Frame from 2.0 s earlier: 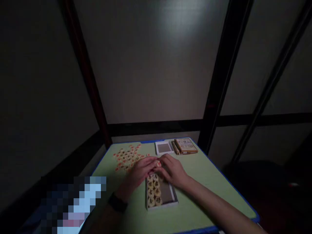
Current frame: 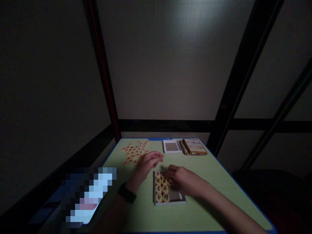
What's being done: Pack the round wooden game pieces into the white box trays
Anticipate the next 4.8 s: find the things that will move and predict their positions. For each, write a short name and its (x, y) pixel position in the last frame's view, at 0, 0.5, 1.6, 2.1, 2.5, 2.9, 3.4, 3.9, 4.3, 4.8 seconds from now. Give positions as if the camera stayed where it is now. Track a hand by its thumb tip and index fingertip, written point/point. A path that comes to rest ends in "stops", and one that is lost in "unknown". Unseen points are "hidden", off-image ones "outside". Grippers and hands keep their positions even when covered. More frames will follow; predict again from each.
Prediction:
left hand: (162, 158)/(163, 158) (162, 159)/(163, 159) (160, 157)/(161, 157) (147, 148)/(148, 149) (145, 151)/(148, 151) (145, 149)/(148, 153) (139, 169)/(143, 163) (132, 168)/(139, 163) (134, 167)/(137, 168) (137, 157)/(141, 155)
right hand: (173, 182)/(169, 183) (172, 186)/(170, 181) (176, 177)/(172, 176) (173, 160)/(171, 158) (174, 161)/(171, 158) (174, 161)/(171, 159) (173, 161)/(172, 164) stops

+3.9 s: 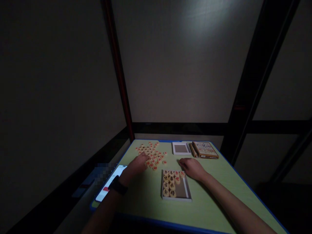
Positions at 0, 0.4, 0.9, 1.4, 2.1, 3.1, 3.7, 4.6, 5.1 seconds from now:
round wooden piece with red character: hidden hidden (149, 153) (147, 148) (154, 153) (170, 154) (170, 158) (172, 159) (175, 164)
round wooden piece with red character: hidden hidden hidden hidden (156, 144) (182, 168) (182, 181) stops
left hand: (144, 166)/(150, 162) (145, 165)/(148, 167) (148, 157)/(152, 155) (147, 148)/(149, 145) (154, 155)/(155, 154) (171, 157)/(172, 154) (170, 160)/(171, 158) (172, 162)/(173, 160) (180, 171)/(178, 165)
right hand: (181, 163)/(181, 167) (181, 164)/(181, 168) (182, 164)/(181, 168) (179, 155)/(177, 156) (156, 146)/(156, 147) (185, 172)/(181, 172) (186, 181)/(182, 183) (183, 185)/(179, 182) (182, 172)/(173, 166)

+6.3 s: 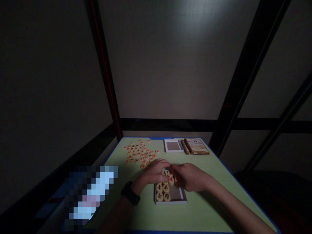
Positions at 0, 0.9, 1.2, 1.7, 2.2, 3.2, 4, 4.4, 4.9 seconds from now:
round wooden piece with red character: hidden hidden hidden hidden hidden (151, 161) (170, 160) (176, 154) (176, 156)
round wooden piece with red character: hidden hidden hidden hidden hidden hidden (167, 160) (175, 184) (174, 189)
left hand: (168, 180)/(172, 171) (166, 174)/(172, 167) (163, 166)/(168, 162) (133, 152)/(137, 153) (140, 161)/(143, 158) (150, 163)/(151, 161) (171, 165)/(167, 160) (176, 192)/(178, 185) (173, 193)/(177, 189)
right hand: (179, 181)/(173, 174) (178, 184)/(172, 176) (178, 185)/(174, 177) (175, 166)/(173, 168) (175, 167)/(173, 169) (175, 167)/(174, 171) (172, 163)/(167, 158) (177, 156)/(174, 155) (176, 157)/(173, 156)

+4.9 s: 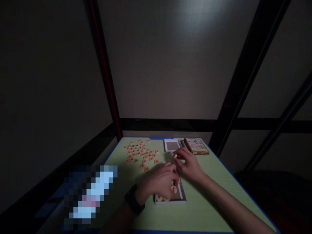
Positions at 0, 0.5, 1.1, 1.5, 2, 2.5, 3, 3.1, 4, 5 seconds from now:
round wooden piece with red character: (175, 156) (175, 157) (171, 166) (171, 187) stops
left hand: (172, 193)/(177, 189) (173, 192)/(177, 189) (163, 158)/(159, 167) (164, 158)/(162, 167) (164, 160)/(163, 167) (164, 160)/(163, 167) (164, 160)/(162, 167) (164, 160)/(162, 167) (134, 152)/(135, 150) (149, 168)/(145, 165)
right hand: (176, 157)/(173, 156) (173, 157)/(175, 158) (172, 167)/(171, 171) (178, 190)/(170, 189) (175, 190)/(171, 187) (174, 191)/(173, 189) (176, 193)/(172, 187) (177, 192)/(171, 185) (171, 160)/(166, 162) (158, 160)/(155, 160)

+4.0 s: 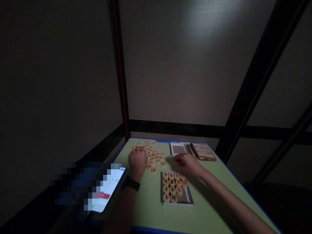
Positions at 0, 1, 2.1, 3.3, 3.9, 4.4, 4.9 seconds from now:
round wooden piece with red character: hidden hidden hidden hidden (159, 145) (173, 153) (179, 166)
left hand: (142, 153)/(142, 151) (156, 170)/(151, 167) (134, 158)/(139, 158) (133, 150)/(137, 150) (158, 146)/(160, 146) (174, 156)/(172, 154) (166, 155)/(164, 155)
right hand: (178, 163)/(173, 165) (164, 162)/(161, 163) (162, 163)/(158, 161) (161, 165)/(158, 158) (163, 152)/(162, 143) (176, 157)/(172, 152) (180, 171)/(175, 167)

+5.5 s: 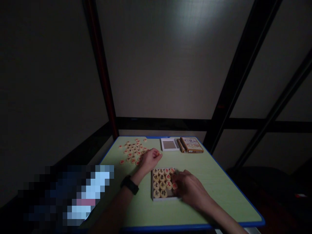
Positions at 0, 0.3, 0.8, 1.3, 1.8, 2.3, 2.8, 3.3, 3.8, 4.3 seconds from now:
round wooden piece with red character: hidden hidden hidden hidden (162, 157) (164, 157) (169, 161) (174, 183) (175, 183) hidden
left hand: (160, 155)/(159, 155) (160, 156)/(159, 156) (161, 157)/(160, 157) (162, 158)/(161, 157) (163, 160)/(162, 156) (169, 160)/(164, 157) (172, 166)/(168, 161) (161, 161)/(165, 157) stops
right hand: (179, 192)/(173, 188) (180, 190)/(175, 189) (179, 186)/(175, 186) (177, 184)/(173, 183) (175, 182)/(170, 182) (175, 181)/(170, 181) (172, 169)/(166, 163) (177, 184)/(175, 186) (176, 186)/(170, 183) (175, 186)/(168, 179)

